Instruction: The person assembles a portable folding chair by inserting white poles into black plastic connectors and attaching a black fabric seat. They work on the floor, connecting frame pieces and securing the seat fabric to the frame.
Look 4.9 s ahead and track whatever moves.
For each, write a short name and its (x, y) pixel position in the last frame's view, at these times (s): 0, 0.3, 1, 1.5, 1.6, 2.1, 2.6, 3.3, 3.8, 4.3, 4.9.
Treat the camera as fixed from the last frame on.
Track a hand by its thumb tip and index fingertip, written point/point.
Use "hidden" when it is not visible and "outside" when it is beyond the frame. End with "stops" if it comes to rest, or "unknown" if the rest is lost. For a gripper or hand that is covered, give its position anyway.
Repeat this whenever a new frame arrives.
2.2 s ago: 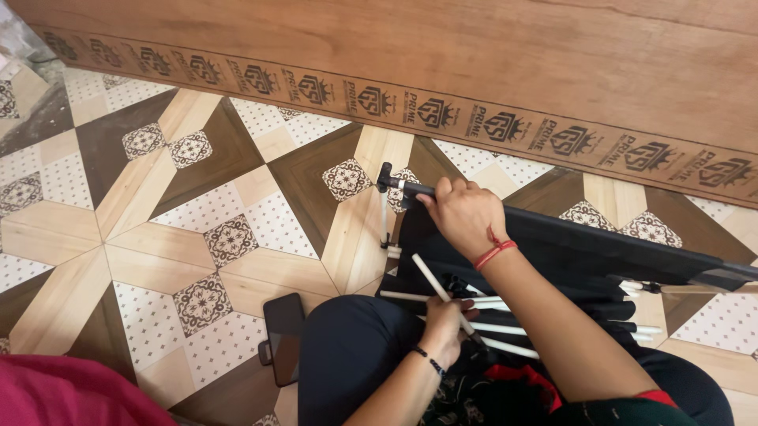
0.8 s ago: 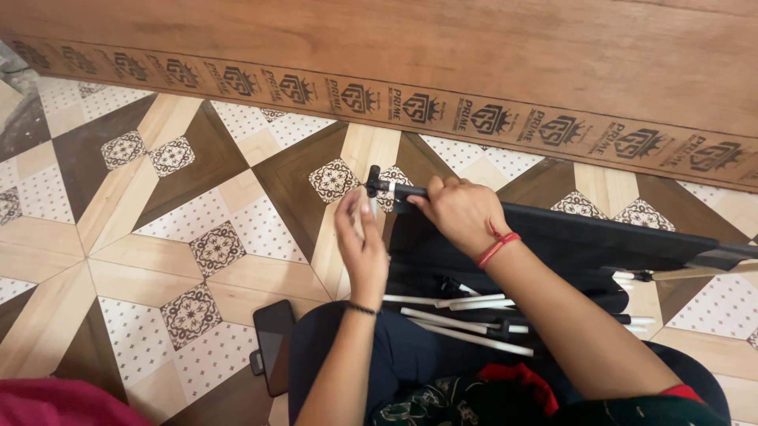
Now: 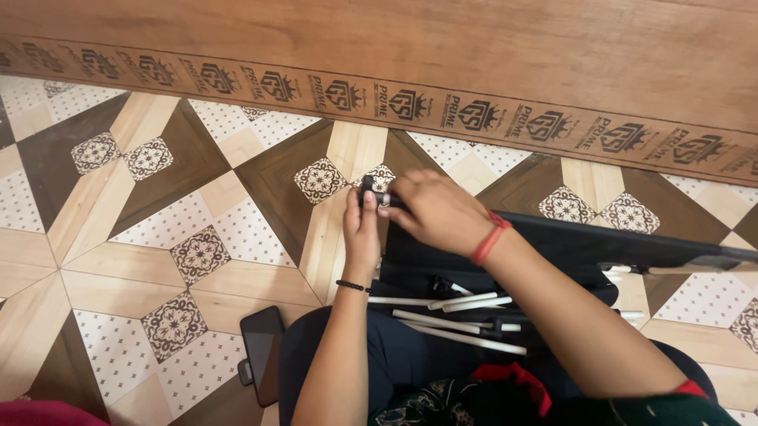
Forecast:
black fabric panel with pole: (563, 246) (562, 245) (552, 238) (553, 243) (557, 244) (552, 230) (551, 231) (556, 234) (557, 234) (560, 236) (568, 262)
white pole with black connectors: (370, 214) (369, 215) (367, 214) (367, 215) (368, 216) (367, 213) (368, 214) (365, 216) (360, 215) stops
left hand: (368, 194)/(376, 195) (367, 197)/(374, 195) (368, 197)/(375, 195) (370, 198)/(377, 195) (371, 197)/(377, 195) (371, 195)/(376, 196) (372, 195)/(377, 196) (367, 196)/(373, 197) (360, 195)/(368, 195) (347, 197)/(357, 193) (348, 198)/(356, 193)
right hand: (387, 215)/(400, 197) (382, 210)/(387, 207) (390, 211)/(398, 198) (384, 204)/(398, 225) (387, 208)/(400, 222) (397, 215)/(392, 188) (391, 204)/(401, 207) (388, 209)/(407, 206) (384, 209)/(386, 193) (388, 208)/(390, 198) (394, 216)/(404, 207)

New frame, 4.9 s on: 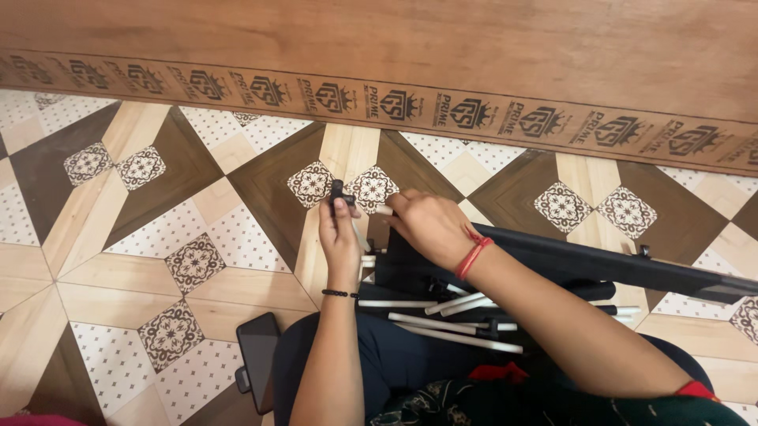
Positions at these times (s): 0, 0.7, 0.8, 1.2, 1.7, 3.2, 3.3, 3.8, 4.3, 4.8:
black fabric panel with pole: (563, 263) (572, 257) (581, 259) (563, 244) (523, 248) (504, 258) (510, 263) (502, 224) (470, 205) (470, 219)
white pole with black connectors: (347, 221) (344, 216) (352, 215) (354, 195) stops
white pole with black connectors: (695, 248) (695, 248) (695, 248) hidden hidden (683, 228) (685, 228) (690, 231) stops
left hand: (340, 202)/(348, 197) (339, 195)/(333, 189) (348, 194)/(336, 186) (491, 250)/(494, 222) (498, 255)/(508, 232) (479, 261)/(479, 245) (477, 284)/(478, 269) (465, 232)/(463, 217) (471, 162)/(467, 161) (589, 186)/(575, 184)
right hand: (386, 220)/(396, 210) (519, 255)/(508, 248) (533, 256)/(514, 240) (531, 254)/(512, 228) (590, 257)/(592, 241) (708, 225)/(711, 215) (713, 221)/(713, 211) (716, 221)/(710, 214) (717, 226)/(712, 217) (713, 220)/(712, 216)

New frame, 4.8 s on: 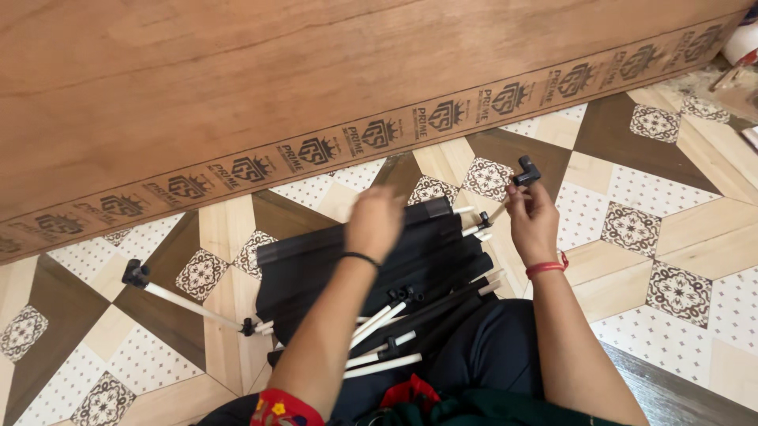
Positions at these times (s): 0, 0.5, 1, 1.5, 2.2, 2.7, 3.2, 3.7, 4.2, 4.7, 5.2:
left hand: (398, 200)/(391, 201) (521, 192)/(521, 185) (518, 190)/(510, 177) (461, 231)/(462, 224) (446, 254)/(446, 253) stops
right hand: (510, 189)/(512, 184) (506, 209)/(507, 204) (501, 204)/(505, 196) (513, 179)/(507, 183) (501, 167)/(502, 195) (498, 179)/(513, 200) (496, 170)/(496, 189) (499, 174)/(508, 197) (491, 180)/(506, 203) (493, 177)/(513, 202) (497, 184)/(510, 200)

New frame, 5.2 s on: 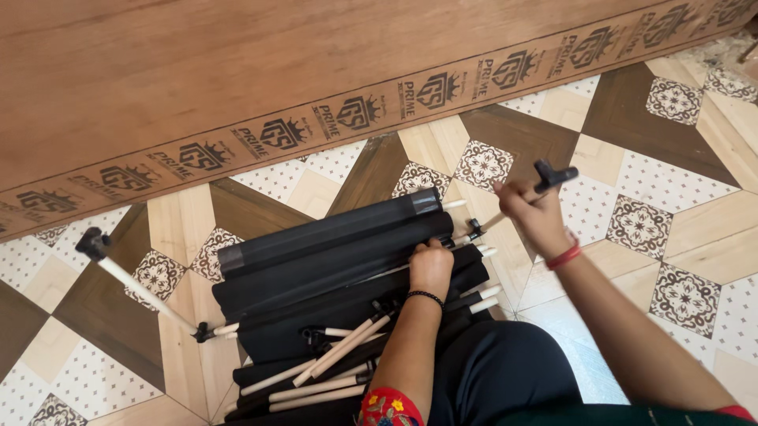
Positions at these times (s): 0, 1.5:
right hand: (503, 188)/(517, 208) (487, 234)/(483, 227)

